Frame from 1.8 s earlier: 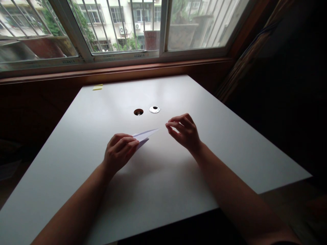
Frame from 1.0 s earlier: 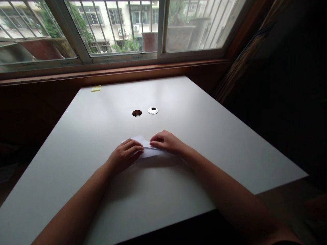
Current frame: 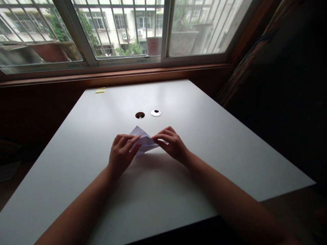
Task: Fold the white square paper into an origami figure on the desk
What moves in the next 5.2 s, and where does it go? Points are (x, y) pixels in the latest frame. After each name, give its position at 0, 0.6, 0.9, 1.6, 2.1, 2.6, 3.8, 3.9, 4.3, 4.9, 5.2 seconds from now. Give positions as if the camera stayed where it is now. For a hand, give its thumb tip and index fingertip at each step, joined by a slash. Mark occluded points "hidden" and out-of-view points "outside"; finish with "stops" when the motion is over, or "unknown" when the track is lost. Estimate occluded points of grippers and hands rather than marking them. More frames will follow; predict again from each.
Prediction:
white folded origami paper: (143, 140) (142, 140) (141, 137) (140, 141) (137, 138) (137, 137) (142, 143) (142, 143) (144, 141) (149, 135) (151, 135)
left hand: (139, 145)/(141, 135) (138, 146)/(143, 141) (138, 147)/(143, 140) (141, 150)/(147, 145) (135, 145)/(139, 141) (133, 143)/(136, 139) (141, 150)/(144, 147) (141, 150)/(144, 147) (137, 147)/(140, 144) (131, 141)/(132, 139) (128, 139)/(125, 132)
right hand: (156, 141)/(152, 139) (155, 143)/(152, 142) (155, 144)/(152, 142) (151, 148)/(146, 147) (161, 141)/(159, 142) (165, 137)/(163, 138) (150, 148)/(148, 145) (150, 148)/(148, 146) (156, 145)/(153, 145) (162, 139)/(160, 138) (164, 137)/(162, 136)

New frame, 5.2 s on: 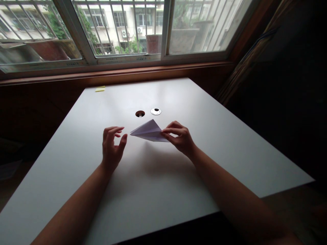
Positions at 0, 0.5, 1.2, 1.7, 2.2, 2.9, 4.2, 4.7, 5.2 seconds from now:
white folded origami paper: (150, 132) (147, 143) (147, 147) (149, 142) (150, 138) (148, 142) (144, 143) (146, 144) (148, 145)
left hand: (127, 136)/(125, 129) (134, 141)/(133, 146) (136, 140)/(135, 131) (129, 139)/(137, 134) (136, 145)/(141, 143) (144, 146)/(143, 136) (136, 142)/(137, 134) (140, 149)/(145, 144) (145, 160)/(147, 147)
right hand: (163, 134)/(161, 133) (158, 138)/(157, 139) (156, 144)/(153, 131) (158, 139)/(155, 136) (161, 133)/(156, 139) (156, 138)/(159, 122) (152, 157)/(147, 144) (154, 154)/(150, 145) (157, 153)/(153, 146)

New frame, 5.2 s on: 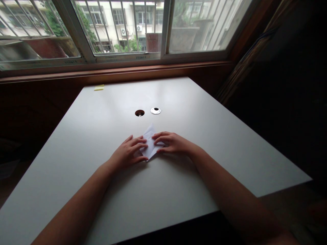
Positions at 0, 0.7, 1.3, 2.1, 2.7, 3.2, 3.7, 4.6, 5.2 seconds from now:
white folded origami paper: (149, 144) (150, 144) (148, 142) (149, 141) (149, 140) (151, 139) (153, 136) (151, 142) (148, 154)
left hand: (146, 160)/(148, 147) (147, 162)/(149, 153) (143, 157)/(147, 157) (144, 151)/(149, 149) (150, 162)/(155, 145) (142, 150)/(151, 147) (143, 150)/(152, 143) (144, 149)/(148, 143) (142, 154)/(144, 155)
right hand: (159, 153)/(154, 146) (158, 152)/(155, 146) (158, 152)/(155, 146) (151, 151)/(152, 144) (157, 136)/(160, 140) (159, 135)/(164, 139) (161, 133)/(165, 138) (157, 141)/(161, 139) (156, 147)/(149, 133)

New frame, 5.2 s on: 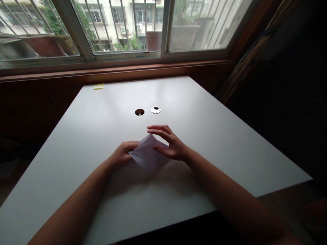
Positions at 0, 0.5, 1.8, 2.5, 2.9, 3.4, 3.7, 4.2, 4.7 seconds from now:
white folded origami paper: (148, 153) (149, 153) (150, 150) (143, 146) (148, 142) (148, 143) (146, 143) (148, 143) (147, 138)
left hand: (142, 154)/(143, 155) (142, 151)/(146, 151) (140, 143)/(140, 143) (130, 136)/(127, 135) (135, 142)/(134, 138) (139, 143)/(141, 138) (138, 142)/(136, 132) (140, 145)/(145, 140) (132, 137)/(131, 135)
right hand: (156, 147)/(148, 132) (156, 148)/(146, 137) (156, 141)/(155, 141) (156, 149)/(150, 150) (156, 144)/(148, 145) (154, 146)/(149, 147) (154, 147)/(149, 148) (155, 147)/(151, 150) (160, 145)/(153, 144)

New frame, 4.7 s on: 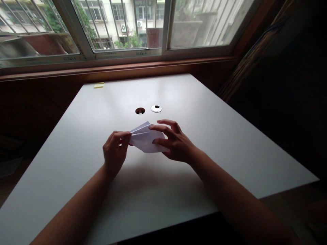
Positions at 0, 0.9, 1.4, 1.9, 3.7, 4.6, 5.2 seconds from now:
white folded origami paper: (147, 137) (144, 139) (144, 145) (145, 147) (145, 148) (146, 145) (142, 140)
left hand: (131, 136)/(130, 135) (131, 140)/(131, 139) (131, 143)/(130, 141) (142, 150)/(144, 149) unknown
right hand: (161, 145)/(153, 144) (162, 135)/(159, 128) (157, 144)/(156, 142) (154, 149)/(153, 145) (158, 144)/(157, 143) (155, 146)/(153, 139) (148, 147)/(145, 142)

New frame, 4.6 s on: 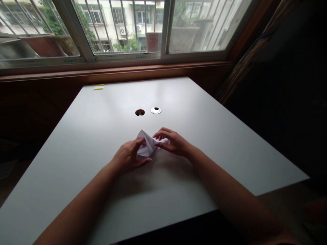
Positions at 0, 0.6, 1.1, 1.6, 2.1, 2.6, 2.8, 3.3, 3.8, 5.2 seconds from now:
white folded origami paper: (148, 144) (145, 140) (149, 140) (150, 143) (151, 139) (151, 134) (150, 134) stops
left hand: (150, 159)/(148, 140) (149, 158)/(150, 144) (149, 156)/(154, 154) (151, 159)/(156, 153) (153, 159)/(151, 152) (147, 151)/(150, 147) (145, 150)/(150, 145) (142, 147)/(148, 146) (147, 149)/(148, 144) (146, 147)/(150, 142)
right hand: (157, 146)/(154, 139) (150, 146)/(148, 142) (158, 138)/(156, 140) (159, 138)/(148, 135) (161, 134)/(152, 127) (160, 133)/(152, 124) (159, 133)/(153, 126) (156, 142)/(155, 137) (158, 140)/(160, 140) (159, 138)/(157, 138)

